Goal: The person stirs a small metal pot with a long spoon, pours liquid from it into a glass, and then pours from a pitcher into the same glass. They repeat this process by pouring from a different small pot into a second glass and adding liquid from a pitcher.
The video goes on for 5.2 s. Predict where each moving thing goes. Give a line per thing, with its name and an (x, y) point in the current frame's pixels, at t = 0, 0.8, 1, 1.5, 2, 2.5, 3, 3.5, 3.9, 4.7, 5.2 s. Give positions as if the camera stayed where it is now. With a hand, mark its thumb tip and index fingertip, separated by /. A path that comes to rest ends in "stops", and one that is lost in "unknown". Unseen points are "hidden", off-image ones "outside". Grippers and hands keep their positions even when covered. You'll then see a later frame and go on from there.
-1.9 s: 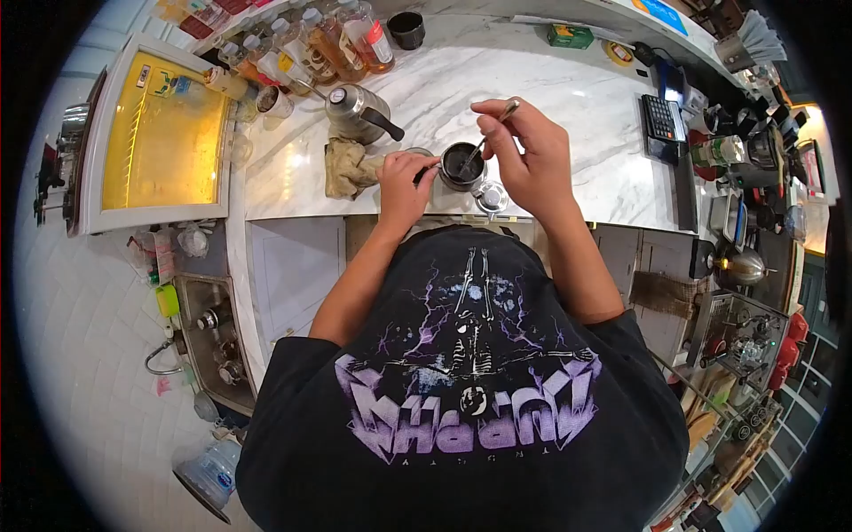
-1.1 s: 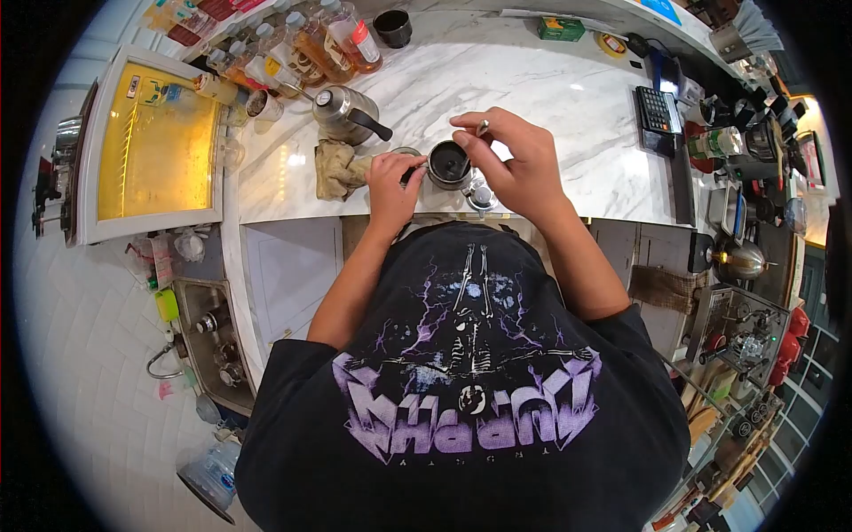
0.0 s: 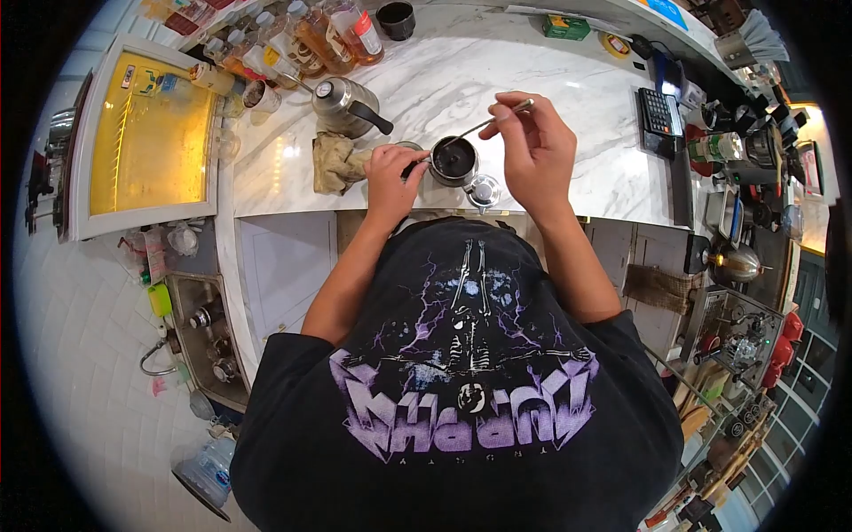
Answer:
long metal bar spoon: (485, 124) (464, 137) (475, 141) (439, 159) (470, 156) (458, 135) (446, 164) (473, 149) (446, 156) (447, 156) (475, 149)
right hand: (497, 111)/(494, 101) (481, 130)/(483, 116) (506, 142)/(510, 126) (458, 145)/(459, 127) (507, 150)/(513, 137) (484, 127)/(492, 110) (463, 143)/(467, 128) (502, 144)/(508, 134) (453, 140)/(457, 133) (449, 137)/(454, 129) (512, 145)/(516, 132)

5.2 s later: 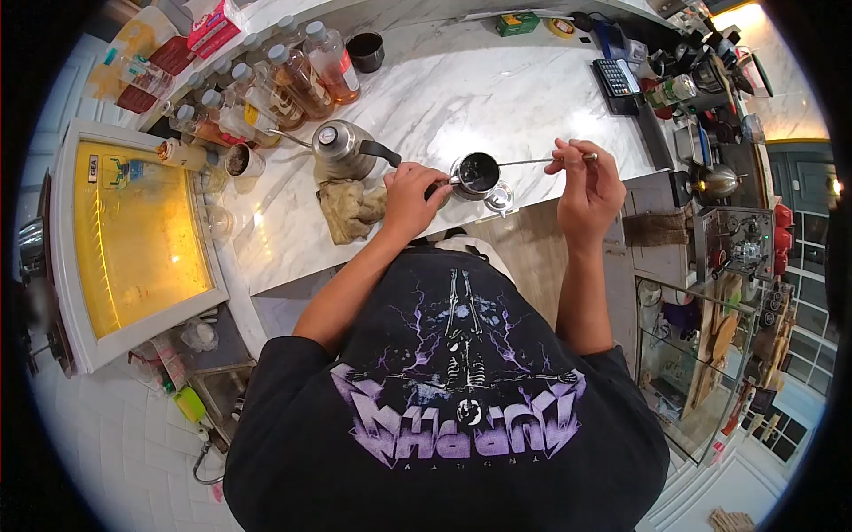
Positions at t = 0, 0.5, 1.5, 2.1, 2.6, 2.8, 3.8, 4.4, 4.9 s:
long metal bar spoon: (535, 161) (525, 150) (554, 169) (554, 172) (555, 168) (549, 167) (532, 155) (526, 170) (533, 172)
right hand: (566, 151)/(566, 139) (545, 137)/(548, 126) (597, 151)/(595, 140) (603, 160)/(596, 145) (605, 157)/(598, 139) (594, 150)/(587, 132) (545, 147)/(541, 139) (532, 158)/(533, 159) (545, 164)/(544, 163)

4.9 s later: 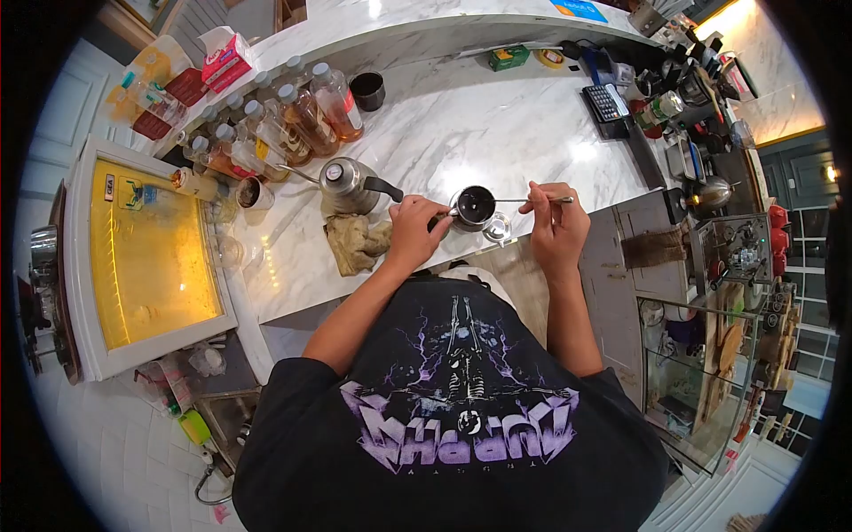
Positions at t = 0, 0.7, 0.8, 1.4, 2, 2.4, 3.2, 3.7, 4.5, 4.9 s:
long metal bar spoon: (523, 201) (515, 204) (521, 196) (533, 206) (522, 197) (529, 206) (523, 196) (516, 217) (517, 215) (530, 190)
right hand: (534, 193)/(533, 192) (520, 192)/(519, 180) (527, 186)/(524, 176) (550, 196)/(551, 182) (528, 185)/(533, 172) (541, 194)/(547, 183) (540, 192)/(544, 185) (518, 207)/(525, 197) (519, 205)/(527, 191) (551, 183)/(558, 173)

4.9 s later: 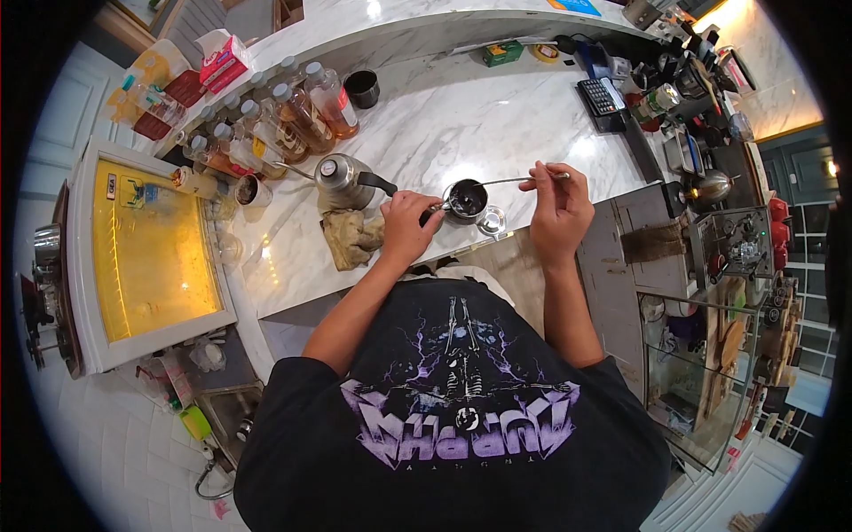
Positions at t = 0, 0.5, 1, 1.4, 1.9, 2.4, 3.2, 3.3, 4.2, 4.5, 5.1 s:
long metal bar spoon: (516, 180) (515, 186) (526, 175) (517, 164) (527, 180) (529, 168) (519, 162) (519, 168) (521, 163) (525, 162) (526, 174)
right hand: (537, 172)/(544, 162) (519, 172)/(521, 164) (537, 168)/(540, 156) (527, 152)/(526, 148) (539, 167)/(539, 159) (546, 146)/(539, 141) (540, 154)/(534, 137) (537, 164)/(532, 144) (536, 153)/(530, 139) (546, 148)/(546, 135) (540, 157)/(545, 142)

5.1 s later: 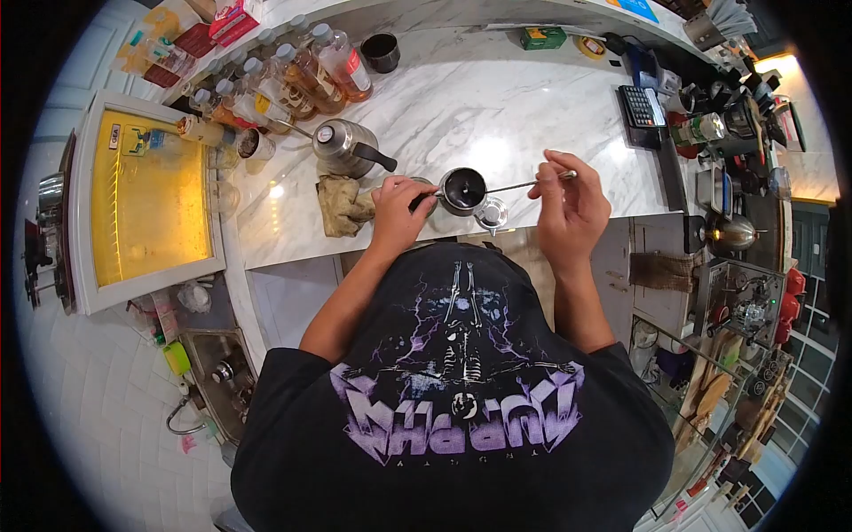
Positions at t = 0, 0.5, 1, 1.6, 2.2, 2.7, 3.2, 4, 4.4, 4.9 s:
long metal bar spoon: (520, 185) (503, 158) (497, 196) (514, 166) (521, 181) (511, 181) (536, 175) (510, 164) (514, 180) (515, 199)
right hand: (542, 169)/(550, 153) (521, 142)/(522, 135) (499, 186)/(506, 170) (537, 147)/(537, 138) (538, 163)/(544, 152) (520, 156)/(516, 149) (576, 146)/(577, 133) (513, 160)/(510, 151) (514, 180)/(512, 169) (504, 196)/(502, 183)

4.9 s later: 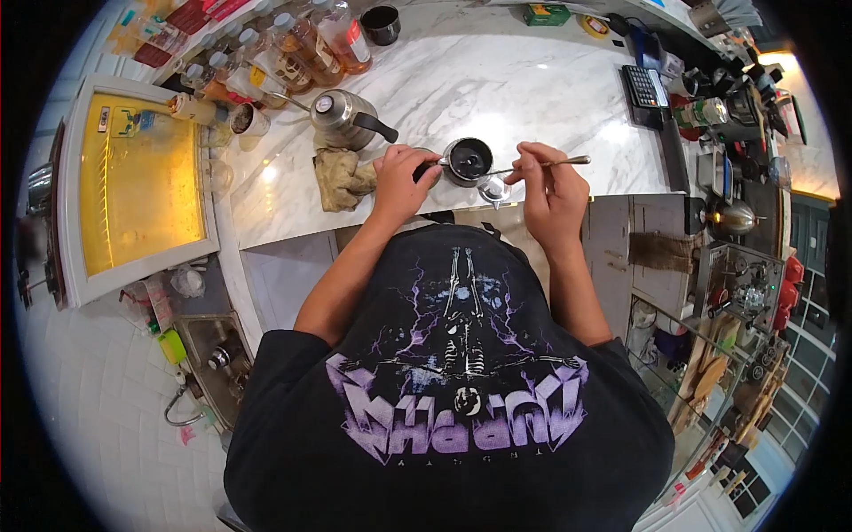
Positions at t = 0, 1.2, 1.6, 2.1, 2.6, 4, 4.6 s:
long metal bar spoon: (528, 166) (504, 168) (526, 155) (521, 168) (514, 157) (519, 150) (513, 171)
right hand: (517, 163)/(515, 150) (497, 159)/(503, 141) (534, 145)/(538, 136) (530, 156)/(540, 144) (514, 144)/(525, 128) (528, 137)/(532, 127) (517, 154)/(524, 135)

